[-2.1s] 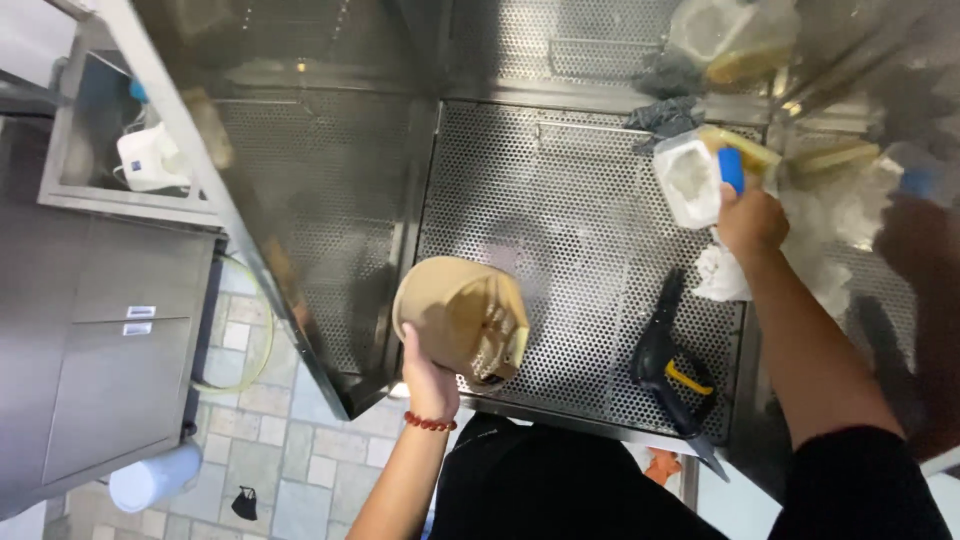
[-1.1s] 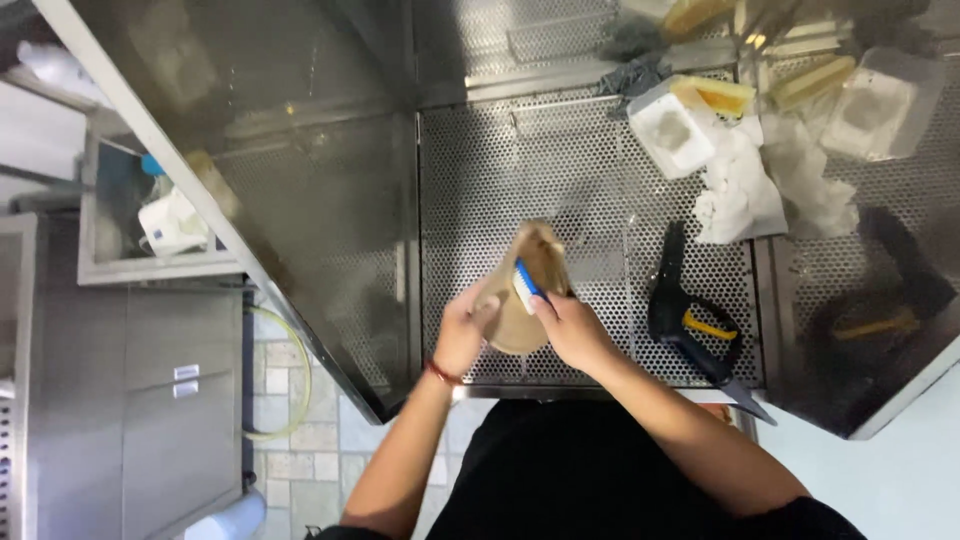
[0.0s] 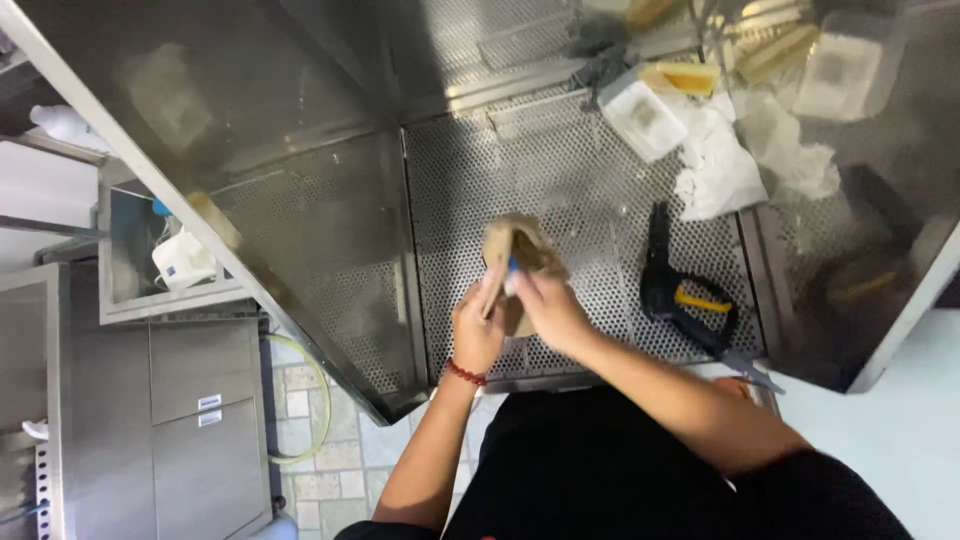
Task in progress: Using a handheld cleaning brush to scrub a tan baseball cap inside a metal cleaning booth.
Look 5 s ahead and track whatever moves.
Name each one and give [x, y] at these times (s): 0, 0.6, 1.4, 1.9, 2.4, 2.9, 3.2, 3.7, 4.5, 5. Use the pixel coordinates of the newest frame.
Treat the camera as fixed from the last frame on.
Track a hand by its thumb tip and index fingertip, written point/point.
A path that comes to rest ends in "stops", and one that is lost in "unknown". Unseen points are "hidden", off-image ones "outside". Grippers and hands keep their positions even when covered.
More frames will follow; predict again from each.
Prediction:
tan baseball cap: [518, 262] [549, 244] [491, 276] [545, 337] [545, 361] [560, 358] [551, 344] [561, 334] [555, 336] [569, 339]
blue scrub brush with red handle: [511, 273] [512, 279] [533, 274] [506, 322] [532, 343] [529, 347] [553, 303] [556, 282] [544, 297] [537, 306]
left hand: [499, 302]/[501, 266] [499, 305]/[490, 272] [472, 297]/[463, 267] [485, 311]/[491, 285] [498, 324]/[511, 295] [506, 323]/[517, 295] [505, 326]/[515, 296] [504, 320]/[514, 291] [490, 315]/[500, 279] [507, 322]/[519, 291]
right hand: [518, 284]/[516, 291] [520, 278]/[518, 292] [548, 303]/[556, 265] [537, 349]/[514, 305] [541, 289]/[565, 279] [534, 303]/[571, 293] [553, 304]/[589, 294] [548, 271]/[597, 260] [537, 277]/[604, 268] [539, 278]/[592, 267]

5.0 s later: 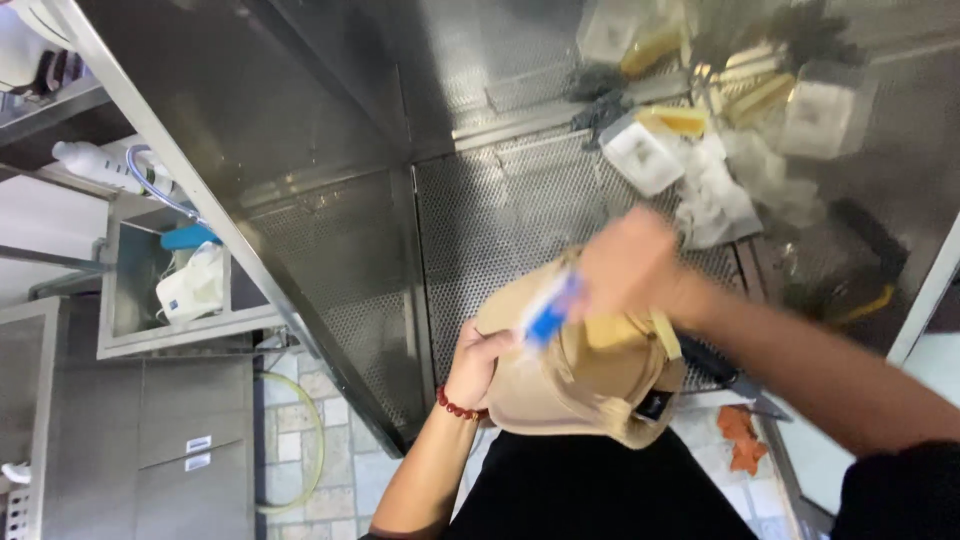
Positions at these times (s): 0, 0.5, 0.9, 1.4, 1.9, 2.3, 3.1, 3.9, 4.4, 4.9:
tan baseball cap: [581, 351] [583, 361] [586, 349] [578, 345] [555, 352] [515, 358] [479, 345] [510, 292] [500, 276] [507, 293]
blue scrub brush with red handle: [552, 315] [548, 338] [568, 269] [561, 270] [589, 228] [519, 299] [479, 379] [529, 312] [523, 314] [545, 313]
left hand: [520, 335]/[530, 306] [524, 342]/[532, 308] [531, 332]/[538, 300] [527, 332]/[535, 302] [504, 344]/[515, 308] [454, 342]/[473, 311] [437, 335]/[450, 316] [463, 326]/[461, 307] [470, 320]/[473, 300] [468, 320]/[463, 307]
right hand: [553, 289]/[602, 277] [553, 287]/[606, 274] [574, 254]/[607, 253] [576, 242]/[608, 244] [602, 228]/[629, 230] [538, 261]/[573, 266] [485, 356]/[523, 350] [542, 298]/[553, 317] [540, 301]/[551, 322] [550, 304]/[562, 327]

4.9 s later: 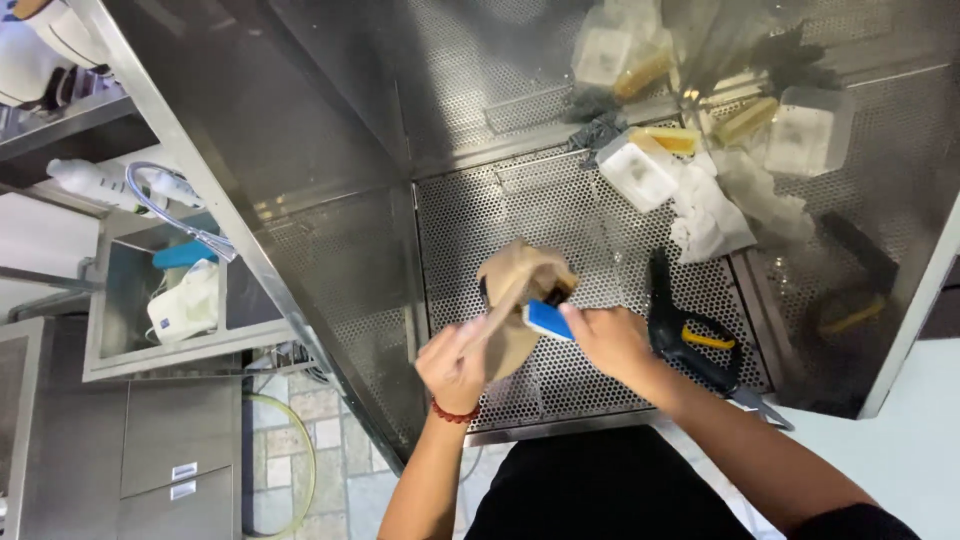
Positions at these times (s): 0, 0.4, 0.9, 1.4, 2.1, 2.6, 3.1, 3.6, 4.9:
tan baseball cap: [518, 300] [522, 297] [509, 311] [508, 286] [514, 287] [541, 302] [570, 343] [574, 350] [583, 334]
blue scrub brush with red handle: [550, 320] [531, 320] [571, 354] [510, 326] [507, 327] [521, 315] [539, 299] [513, 312] [548, 328]
left hand: [480, 327]/[476, 315] [488, 341]/[486, 330] [437, 346]/[431, 335] [475, 318]/[470, 293] [499, 334]/[477, 287] [513, 341]/[496, 297] [510, 350]/[521, 313] [517, 351]/[527, 323] [531, 355]/[541, 306]
right hand: [556, 310]/[568, 333] [542, 305]/[552, 318] [575, 370]/[593, 342] [517, 351]/[524, 310] [515, 354]/[523, 316] [526, 336]/[535, 305] [547, 283]/[589, 284] [527, 288]/[564, 292] [565, 312]/[593, 314]

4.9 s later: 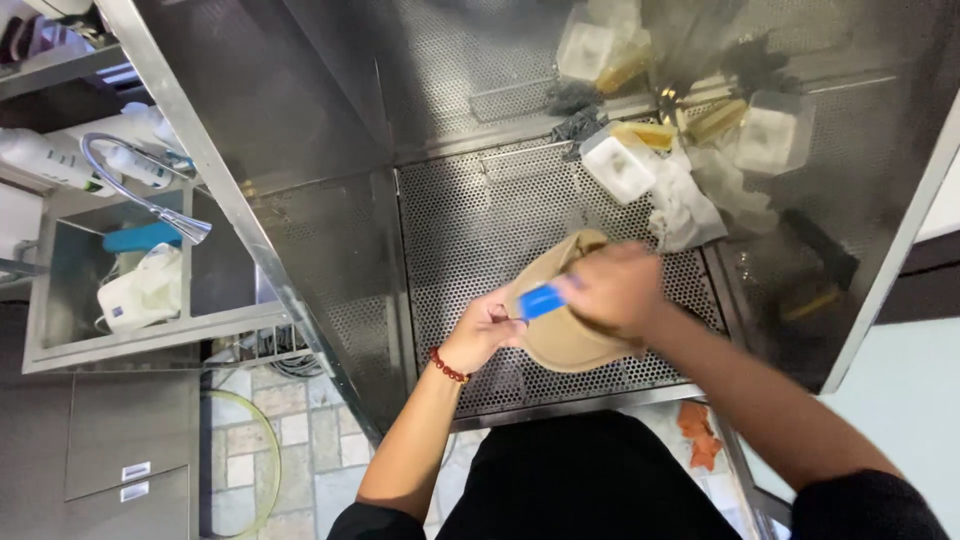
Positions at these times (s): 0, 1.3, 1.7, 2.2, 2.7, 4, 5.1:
tan baseball cap: [576, 307] [550, 312] [541, 325] [533, 273] [537, 278] [525, 303] [541, 293]
blue scrub brush with red handle: [543, 300] [575, 249] [577, 235] [514, 280] [500, 286] [563, 264] [551, 271]
left hand: [525, 327]/[535, 280] [516, 296]/[523, 270] [534, 329]/[528, 297] [508, 303]/[514, 283] [504, 300]/[506, 292] [483, 293]/[481, 286] [504, 289]/[499, 281]
right hand: [559, 285]/[587, 287] [600, 238]/[599, 246] [602, 231]/[574, 265] [532, 274]/[555, 284] [513, 279]/[545, 287] [584, 255]/[608, 271] [570, 255]/[597, 276]

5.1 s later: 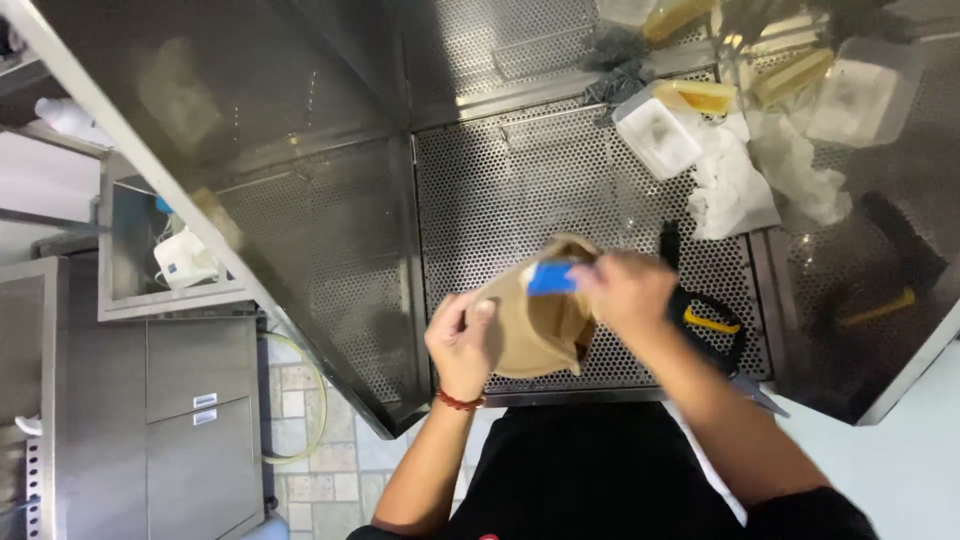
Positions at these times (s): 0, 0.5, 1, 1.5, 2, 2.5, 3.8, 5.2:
tan baseball cap: [534, 309] [538, 312] [524, 259] [526, 268] [502, 258] [483, 287] [502, 239] [483, 236]
blue scrub brush with red handle: [552, 278] [609, 287] [580, 265] [639, 265] [677, 195] [633, 134] [489, 270] [455, 294]
left hand: [493, 304]/[488, 293] [475, 316]/[469, 310] [478, 309]/[481, 305] [511, 349]/[513, 344] [453, 297]/[470, 258] [410, 319]/[443, 283] [427, 272]/[473, 237] [414, 299]/[461, 250]
right hand: [573, 263]/[605, 285] [631, 279]/[639, 293] [602, 269]/[612, 293] [574, 299]/[603, 302] [658, 235]/[675, 238] [635, 144]/[655, 138] [502, 307]/[492, 274] [469, 324]/[457, 286]

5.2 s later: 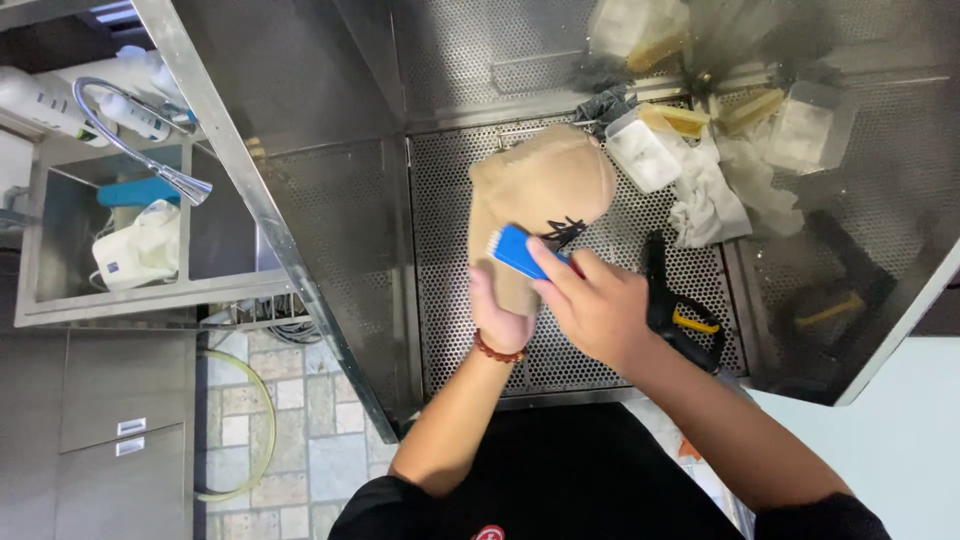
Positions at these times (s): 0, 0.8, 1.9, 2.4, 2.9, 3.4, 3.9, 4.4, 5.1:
tan baseball cap: [537, 207] [553, 205] [524, 205] [535, 221] [544, 232] [524, 197] [522, 206] [526, 208] [527, 216]
blue scrub brush with red handle: [523, 253] [522, 195] [507, 235] [551, 323] [555, 288] [514, 294] [509, 289] [537, 248] [572, 231]
left hand: [467, 267]/[511, 223] [523, 283]/[516, 209] [447, 234]/[484, 203] [444, 244]/[490, 209] [457, 304]/[509, 249] [427, 260]/[489, 219] [430, 246]/[479, 211] [438, 244]/[487, 203] [448, 248]/[485, 209]
right hand: [533, 286]/[531, 243] [528, 249]/[542, 197] [517, 279]/[519, 234] [553, 354]/[554, 317] [559, 316]/[568, 279] [529, 319]/[527, 283] [529, 297]/[525, 265] [548, 280]/[555, 248] [573, 269]/[580, 251]

